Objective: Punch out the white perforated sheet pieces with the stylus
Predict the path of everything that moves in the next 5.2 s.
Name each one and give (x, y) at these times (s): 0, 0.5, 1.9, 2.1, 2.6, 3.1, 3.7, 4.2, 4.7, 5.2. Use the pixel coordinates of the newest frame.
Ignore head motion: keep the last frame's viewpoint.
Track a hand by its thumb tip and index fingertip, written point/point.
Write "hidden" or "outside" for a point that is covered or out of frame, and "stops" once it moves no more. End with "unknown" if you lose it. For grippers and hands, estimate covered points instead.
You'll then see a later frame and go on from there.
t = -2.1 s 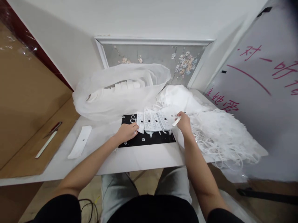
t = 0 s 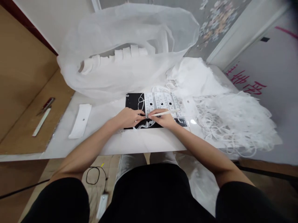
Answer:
white stylus: (160, 114) (159, 119) (159, 113) (162, 113) (161, 114) (158, 111) (164, 109) (212, 54) (251, 51) (206, 76)
white perforated sheet: (162, 103) (162, 103) (162, 103) (162, 103) (162, 103) (162, 103) (162, 103) (170, 107) (174, 111) (174, 111)
white punched strip: hidden hidden hidden hidden hidden hidden hidden (180, 69) (200, 61) (161, 116)
left hand: (139, 119)/(144, 119) (140, 120)/(143, 120) (145, 115)/(145, 116) (145, 115)/(145, 116) (145, 115)/(145, 114) (144, 115)/(145, 114) (143, 117)/(145, 116) (141, 120)/(142, 122) (140, 112)/(141, 98) (160, 106)/(160, 60)
right hand: (148, 116)/(148, 117) (148, 118)/(147, 119) (149, 114)/(151, 116) (148, 115)/(151, 117) (149, 112)/(150, 116) (148, 115)/(149, 117) (153, 107)/(153, 110) (200, 52)/(197, 59) (218, 45)/(215, 51) (170, 86)/(167, 89)

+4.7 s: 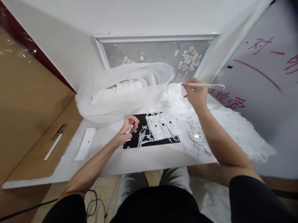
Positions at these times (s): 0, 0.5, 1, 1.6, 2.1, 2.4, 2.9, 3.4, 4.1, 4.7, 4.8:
white stylus: (205, 85) (172, 107) (167, 103) (177, 98) (167, 103) (167, 104) (169, 104) (166, 121) (172, 140) (175, 150) (174, 150)
white punched strip: (176, 92) (146, 135) (145, 128) (134, 123) (140, 121) (139, 126) (137, 122) (140, 122) (153, 147) (152, 153) (150, 154)
left hand: (135, 132)/(135, 121) (147, 127)/(141, 101) (142, 116)/(140, 98) (130, 112)/(134, 113) (137, 113)/(138, 113) (135, 115)/(138, 116) (134, 111)/(133, 114) (140, 112)/(138, 115) (155, 138)/(153, 133) (140, 156)/(139, 152) (142, 162)/(140, 152)
right hand: (184, 82)/(184, 85) (149, 115)/(150, 116) (148, 109)/(149, 111) (158, 97)/(158, 100) (151, 103)/(151, 106) (150, 104)/(151, 108) (152, 103)/(151, 107) (148, 127)/(147, 128) (158, 150)/(157, 149) (168, 156)/(168, 156) (166, 155)/(166, 156)

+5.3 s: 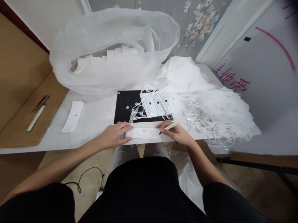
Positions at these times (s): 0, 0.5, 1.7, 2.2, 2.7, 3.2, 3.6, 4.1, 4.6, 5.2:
white stylus: (169, 126) (165, 112) (158, 128) (199, 61) (256, 34) (176, 123) (170, 126) (166, 126) (174, 133) (171, 112)
white punched strip: hidden hidden hidden (175, 77) (202, 68) (144, 128) (143, 131) (143, 133) stops
left hand: (131, 137)/(132, 129) (147, 124)/(148, 118) (146, 126)/(148, 119) (145, 124)/(148, 119) (144, 121)/(147, 112) (135, 129)/(134, 127) (133, 132)/(131, 126) (133, 137)/(133, 128) (133, 137)/(132, 130) (153, 132)/(153, 119)
right hand: (161, 130)/(160, 130) (151, 114)/(151, 115) (149, 119)/(147, 119) (185, 63)/(184, 66) (217, 39)/(210, 42) (163, 122)/(162, 123) (161, 125)/(160, 128) (157, 128)/(156, 130) (160, 140)/(161, 142) (158, 114)/(157, 115)

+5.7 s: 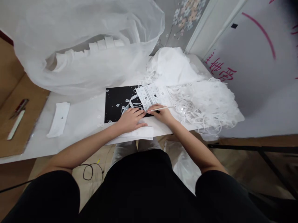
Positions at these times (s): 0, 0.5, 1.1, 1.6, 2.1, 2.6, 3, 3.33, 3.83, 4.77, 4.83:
white stylus: (161, 108) (159, 114) (157, 109) (158, 106) (159, 106) (159, 108) (158, 119) (177, 59) outside (175, 127) (177, 124)
white punched strip: hidden hidden hidden hidden hidden hidden hidden (159, 76) (221, 20) (138, 131) (138, 132)
left hand: (146, 124)/(147, 114) (147, 125)/(147, 114) (146, 124)/(147, 114) (143, 116)/(144, 115) (141, 117)/(144, 115) (142, 117)/(144, 115) (142, 116)/(144, 116) (142, 116)/(145, 118) (142, 112)/(144, 100) (125, 129)/(125, 124) (125, 128)/(126, 122)
right hand: (148, 111)/(147, 112) (148, 113)/(144, 114) (147, 109)/(144, 111) (147, 110)/(147, 111) (147, 111)/(147, 111) (147, 112)/(145, 113) (148, 111)/(144, 111) (167, 59)/(168, 63) outside (158, 125)/(156, 126) (159, 122)/(158, 123)

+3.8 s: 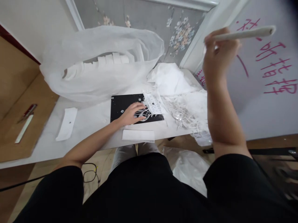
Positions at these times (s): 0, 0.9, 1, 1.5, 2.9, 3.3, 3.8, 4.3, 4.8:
white stylus: (242, 35) (174, 130) (176, 127) (165, 108) (186, 86) (187, 95) (190, 116) (171, 129) (174, 105)
white perforated sheet: (152, 104) (152, 104) (152, 104) (152, 104) (154, 104) (153, 106) (153, 106) (153, 106) (155, 110)
white punched strip: (205, 56) (143, 134) (143, 134) (139, 135) (139, 135) (139, 135) (139, 135) hidden hidden
white punched strip: hidden hidden hidden hidden (167, 93) (160, 105) (147, 130) (141, 135) (141, 134)
left hand: (146, 118)/(148, 107) (130, 133)/(130, 129) (130, 132)/(130, 127) (153, 118)/(154, 116) (153, 117)/(153, 119) (152, 116)/(152, 115) (142, 135)/(142, 130) (133, 132)/(130, 129) (157, 111)/(157, 111)
right hand: (211, 38)/(205, 39) (160, 129)/(158, 130) (161, 127)/(160, 127) (158, 110)/(156, 111) (176, 84)/(175, 85) unknown

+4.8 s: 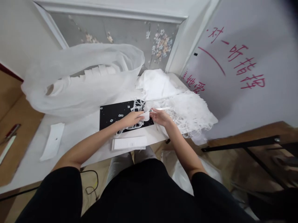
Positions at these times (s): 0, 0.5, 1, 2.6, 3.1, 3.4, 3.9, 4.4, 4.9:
white stylus: (161, 109) (159, 92) (153, 98) (154, 124) (210, 66) (250, 75) (170, 114) (165, 143) (153, 118)
white perforated sheet: (142, 116) (140, 108) (145, 116) (145, 111) (143, 111) (142, 112) (132, 116) stops
white punched strip: hidden hidden hidden hidden (176, 81) (199, 68) (138, 121) (131, 143) (131, 142)
left hand: (145, 117)/(146, 117) (143, 123)/(141, 122) (137, 127)/(142, 118) (141, 124)/(146, 120) (142, 123)/(146, 121) (139, 121)/(143, 120) (138, 130)/(140, 110) (122, 142)/(121, 138) (121, 145)/(116, 140)
right hand: (152, 108)/(152, 110) (148, 92)/(148, 95) (144, 104)/(144, 104) (147, 120)/(145, 119) (195, 65)/(189, 67) (223, 45)/(204, 48) (152, 108)/(149, 109) (148, 138)/(147, 139) (145, 119)/(151, 125)

